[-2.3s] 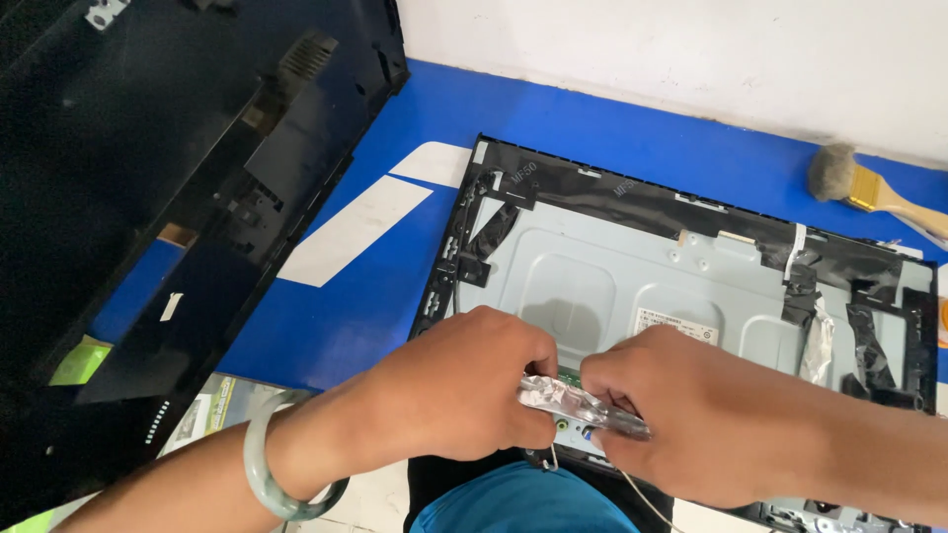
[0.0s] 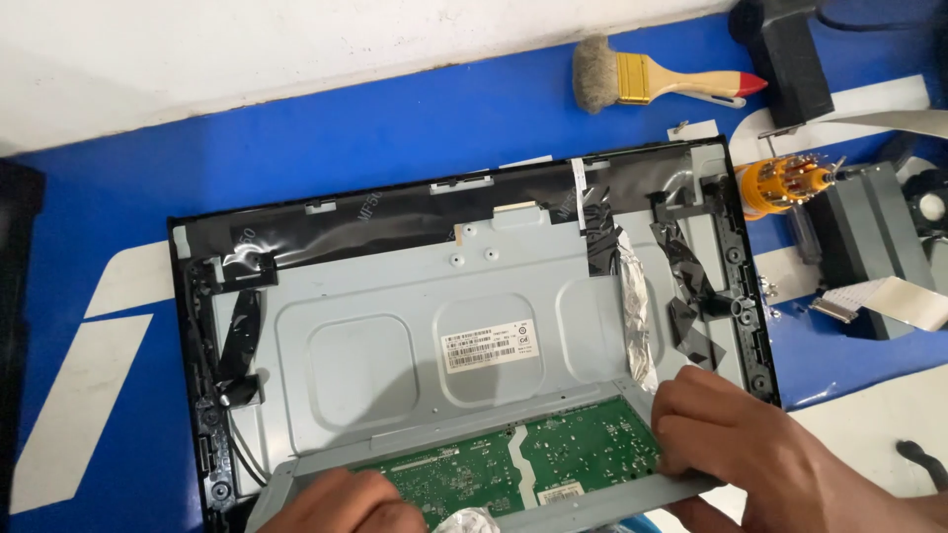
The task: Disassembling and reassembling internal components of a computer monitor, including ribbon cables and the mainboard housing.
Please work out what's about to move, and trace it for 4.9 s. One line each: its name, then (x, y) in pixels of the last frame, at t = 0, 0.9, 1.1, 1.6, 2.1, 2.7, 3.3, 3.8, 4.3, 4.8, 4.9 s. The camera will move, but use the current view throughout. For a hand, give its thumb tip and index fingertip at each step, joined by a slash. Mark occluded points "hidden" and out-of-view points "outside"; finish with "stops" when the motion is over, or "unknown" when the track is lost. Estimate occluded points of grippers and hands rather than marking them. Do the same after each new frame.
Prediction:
grey metal mainboard housing: (481, 466) (497, 475) (491, 480) (484, 473) (490, 475) (485, 477) (476, 490) (476, 490) (475, 484) (479, 488) (478, 479)
left hand: (436, 520)/outside outside/(422, 531) outside outside/(421, 523) outside outside outside/(422, 529) outside outside outside outside/(437, 532)
right hand: (666, 487)/(695, 488) (659, 455)/(658, 458) (660, 467)/(659, 463) (572, 493)/(578, 465) (585, 498)/(585, 484) (549, 519)/(562, 484) outside/(558, 494) (685, 525)/(666, 476) (692, 462)/(668, 481) outside/(652, 472) (686, 510)/(662, 450)

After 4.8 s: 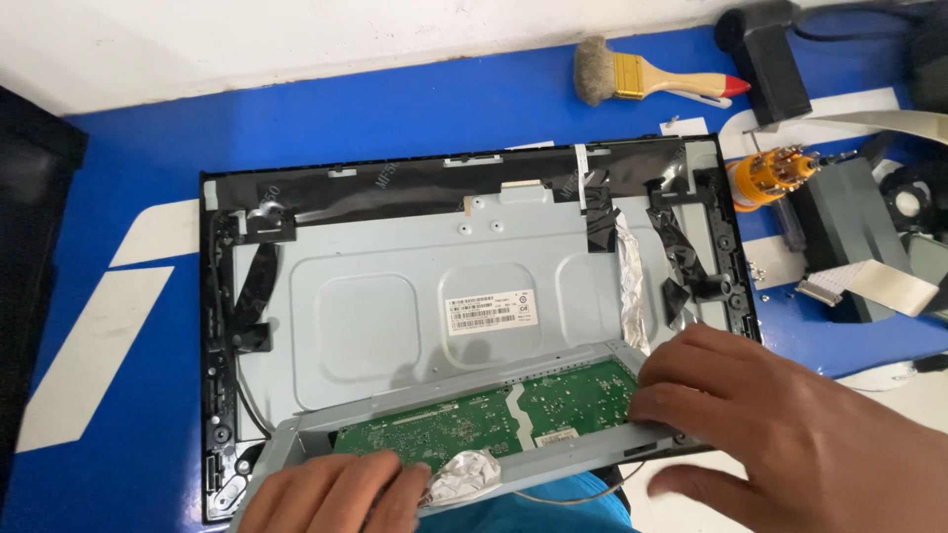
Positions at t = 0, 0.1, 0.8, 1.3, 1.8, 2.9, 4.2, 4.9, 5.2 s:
grey metal mainboard housing: (467, 426) (466, 423) (471, 324) (466, 316) (447, 315) (423, 321) (436, 320) stops
left hand: (437, 504)/(421, 475) (434, 497)/(423, 474) (377, 354)/(392, 269) (361, 359)/(372, 247) (302, 391)/(307, 258) (319, 356)/(306, 279) (423, 346)/(398, 334) (470, 387)/(460, 379) (488, 394)/(469, 359)
right hand: (649, 478)/(632, 421) (664, 460)/(642, 402) (642, 316)/(631, 249) (631, 306)/(630, 284) (629, 287)/(629, 260) (490, 361)/(462, 367) (520, 317)/(490, 327) (518, 316)/(488, 321) (514, 314)/(486, 318)

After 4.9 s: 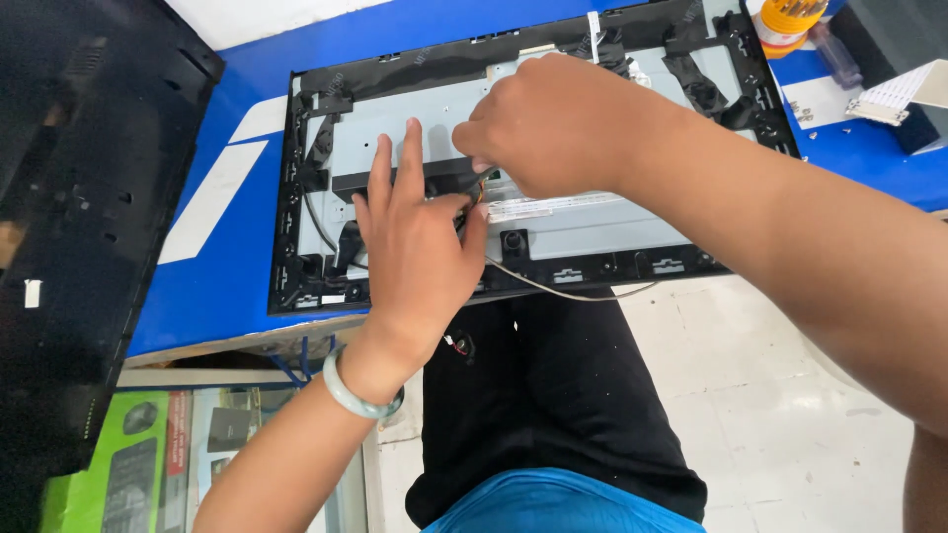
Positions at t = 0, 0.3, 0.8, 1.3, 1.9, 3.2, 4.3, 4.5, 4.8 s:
left hand: (480, 209)/(476, 213) (495, 210)/(482, 190) (494, 190)/(481, 202) (490, 190)/(492, 193) (484, 186)/(472, 184) (478, 181)/(460, 200) (471, 171)/(463, 199) stops
right hand: (525, 147)/(500, 160) (522, 147)/(498, 156) (516, 154)/(495, 163) (511, 155)/(495, 166) (515, 149)/(504, 161) (498, 175)/(520, 195) (474, 198)/(484, 213) (467, 200)/(497, 215) (468, 203)/(503, 218)

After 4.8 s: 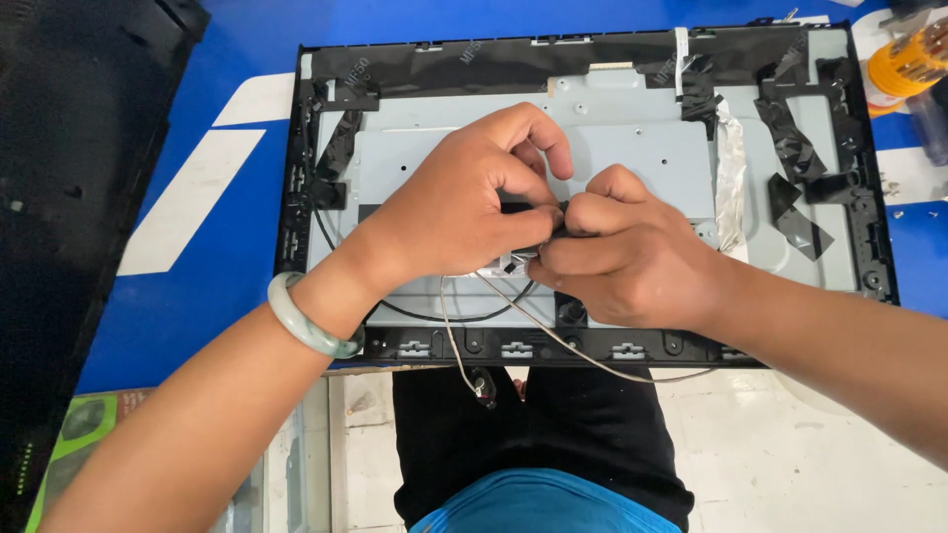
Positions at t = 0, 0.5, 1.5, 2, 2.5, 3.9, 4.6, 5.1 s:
right hand: (534, 245)/(578, 272) (540, 242)/(583, 269) (556, 229)/(575, 252) (558, 236)/(559, 248) (549, 237)/(545, 244) (553, 236)/(572, 257) (559, 255)/(577, 268) (548, 261)/(567, 268)

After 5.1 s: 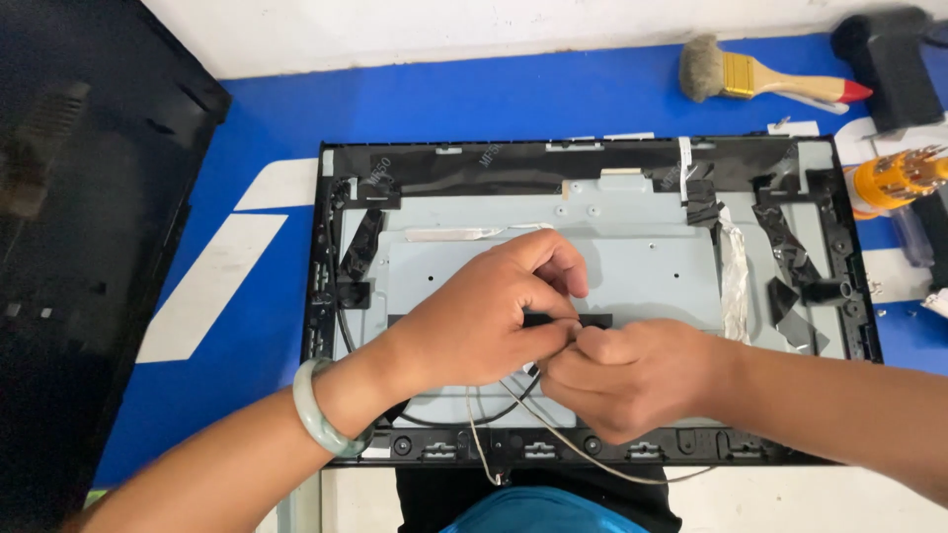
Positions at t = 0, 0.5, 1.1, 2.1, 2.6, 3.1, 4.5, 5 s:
left hand: (574, 324)/(561, 355) (577, 326)/(560, 353) (570, 330)/(559, 353) (568, 324)/(552, 353) (573, 328)/(562, 350) (560, 367)/(565, 368) (610, 348)/(585, 346) (600, 352)/(593, 357)
right hand: (570, 373)/(585, 371) (610, 353)/(604, 346) (587, 374)/(594, 371) (577, 380)/(583, 378) (597, 355)/(616, 342) (574, 325)/(608, 328) (579, 318)/(633, 311) (599, 307)/(616, 325)

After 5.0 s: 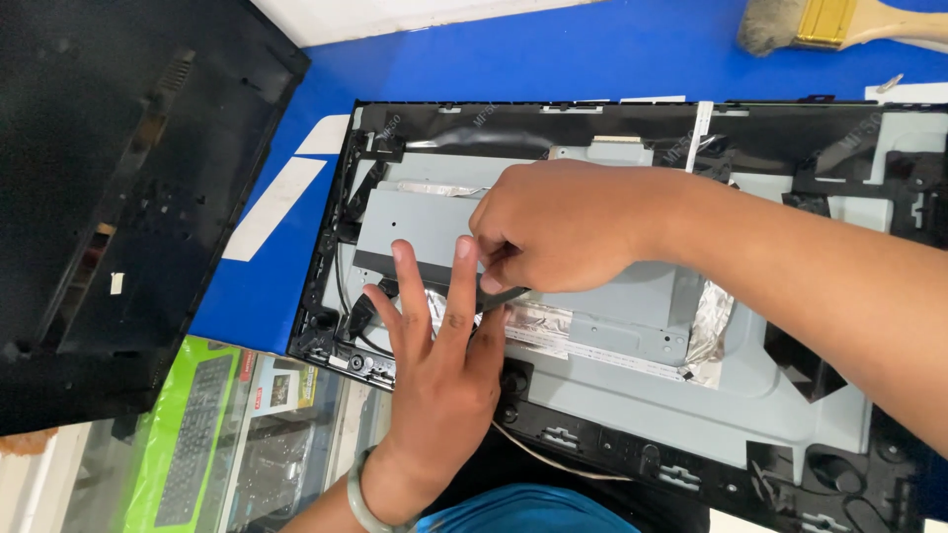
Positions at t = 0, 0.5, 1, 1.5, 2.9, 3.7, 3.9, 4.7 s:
black cable with white connector: (353, 326) (353, 326) (353, 326) (353, 326) (338, 337) (342, 318) (349, 324) (256, 298)
left hand: (499, 318)/(496, 322) (490, 294)/(482, 330) (491, 306)/(475, 338) (496, 309)/(475, 359) (398, 394)/(400, 366) (346, 398)/(360, 372) (364, 401)/(366, 392) (207, 316)/(227, 303)
right hand: (495, 270)/(522, 295) (502, 269)/(509, 303) (540, 250)/(547, 283) (507, 263)/(526, 297) (503, 295)/(547, 308) (506, 303)/(541, 319) stops

